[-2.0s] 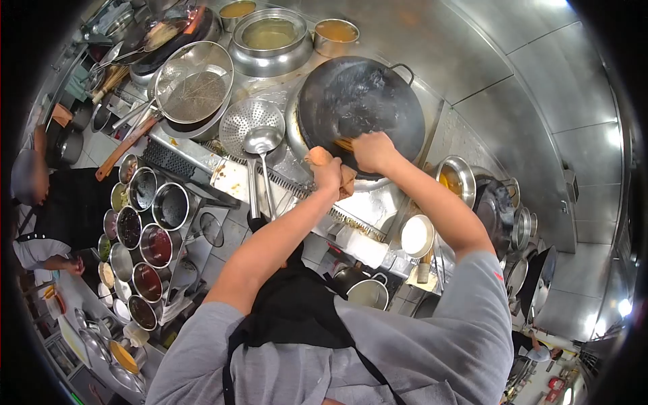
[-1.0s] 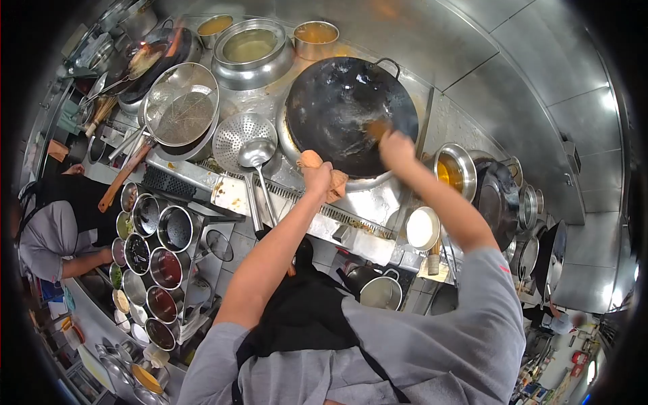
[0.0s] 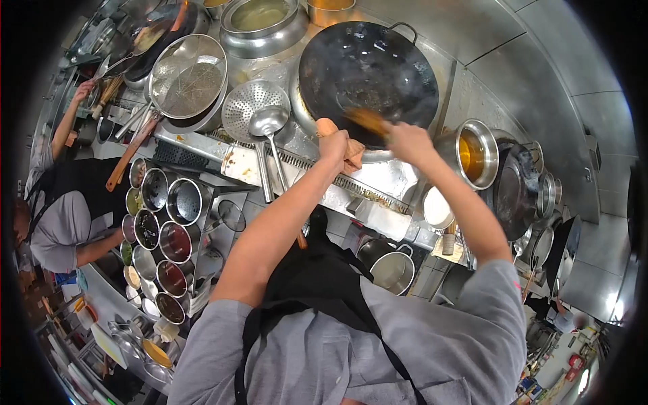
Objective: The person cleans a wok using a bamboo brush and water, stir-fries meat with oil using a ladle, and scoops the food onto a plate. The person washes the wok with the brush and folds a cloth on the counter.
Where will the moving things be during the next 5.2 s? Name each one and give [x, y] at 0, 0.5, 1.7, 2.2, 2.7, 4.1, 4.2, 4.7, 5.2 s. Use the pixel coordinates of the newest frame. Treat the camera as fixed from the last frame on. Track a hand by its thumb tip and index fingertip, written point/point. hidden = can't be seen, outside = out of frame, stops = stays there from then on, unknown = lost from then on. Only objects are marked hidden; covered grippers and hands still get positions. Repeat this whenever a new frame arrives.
black wok: [369, 84] [356, 92] [390, 109] [373, 88] [365, 93] stops
bamboo wok brush: [373, 124] [358, 152] [433, 171] [418, 207] [394, 223] hidden hidden hidden hidden
orange cloth: [342, 144] [319, 155] [328, 128] [331, 149] [299, 252] [246, 387] [244, 385] stops
left hand: [344, 132]/[340, 134] [326, 146]/[319, 142] [345, 140]/[318, 121] [339, 141]/[328, 132] [308, 244]/[307, 235] [248, 401]/[243, 400] [258, 401]/[254, 402] [268, 391]/[265, 393] [266, 397]/[267, 397]
right hand: [390, 130]/[388, 113] [366, 155]/[362, 132] [408, 179]/[422, 165] [368, 227]/[371, 222] [357, 242]/[358, 230] [225, 379]/[225, 377] [220, 373]/[219, 370] [220, 374]/[216, 379] [217, 376]/[216, 376]

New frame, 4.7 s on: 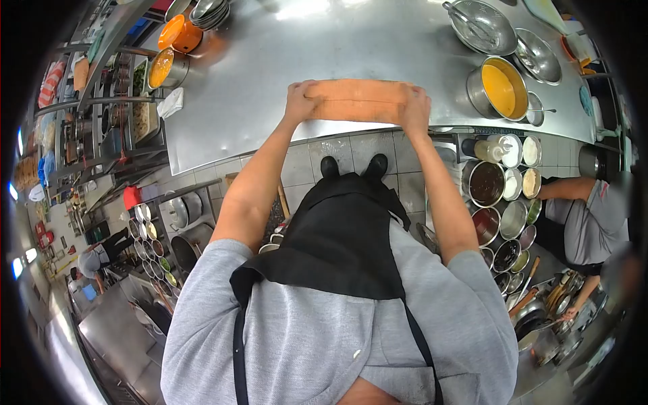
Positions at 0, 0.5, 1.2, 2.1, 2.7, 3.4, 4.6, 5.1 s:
orange cloth: [357, 101] [358, 101] [359, 105] [260, 90] hidden hidden hidden hidden
left hand: [312, 95]/[313, 86] [309, 85]/[308, 83] [318, 94]/[316, 93] [249, 67]/[262, 63] unknown
right hand: [403, 104]/[406, 90] [405, 87]/[406, 85] [407, 95]/[413, 95] [245, 88]/[246, 75] [260, 136]/[270, 145] [356, 186]/[356, 190] [346, 277]/[342, 275] [341, 277]/[340, 279]

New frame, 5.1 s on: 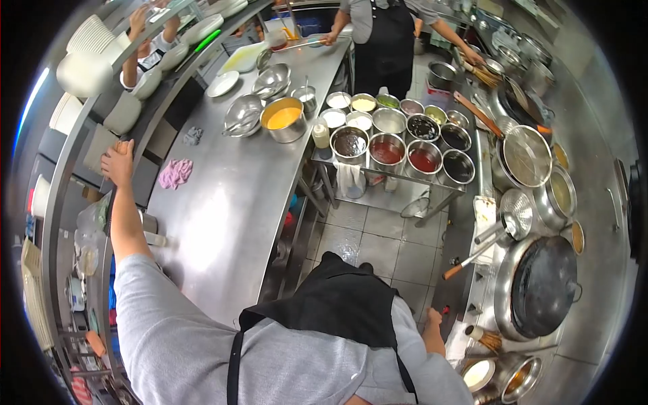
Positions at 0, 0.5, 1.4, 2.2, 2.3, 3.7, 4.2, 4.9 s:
steel ladle with wooden handle tip: [485, 246] [485, 246] [531, 234] [570, 210] [574, 214] [576, 263] [534, 268] [482, 247]
left hand: [132, 141]/[113, 148] [365, 260]/[363, 256] [438, 228]/[434, 224] [441, 219]/[435, 217] [442, 218]/[435, 217] [454, 247]/[447, 244] [394, 270]/[389, 269] [334, 266]/[333, 269]
right hand: [426, 308]/[430, 311] [420, 314]/[424, 316] [511, 246]/[511, 244] [569, 217]/[566, 215] [575, 222]/[572, 219] [562, 294]/[561, 294] [489, 295]/[497, 296] [387, 207]/[386, 199]

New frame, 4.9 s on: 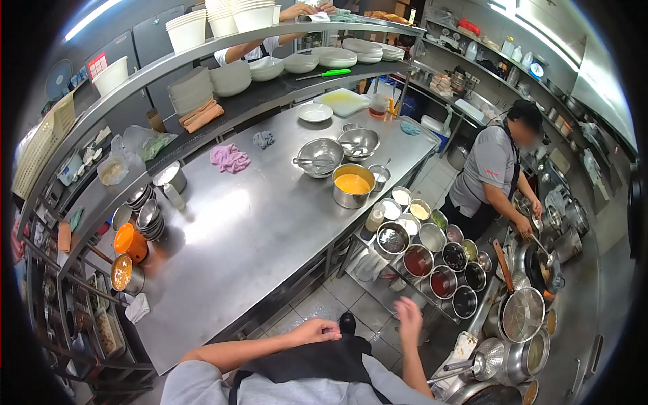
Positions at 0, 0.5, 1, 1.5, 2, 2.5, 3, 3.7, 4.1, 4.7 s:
left hand: [339, 338]/[336, 338] outside unknown
right hand: [400, 312]/[402, 305] [391, 265]/[378, 260] [517, 219]/[526, 190] [495, 246]/[510, 222] [451, 314]/[477, 297] outside outside outside outside outside

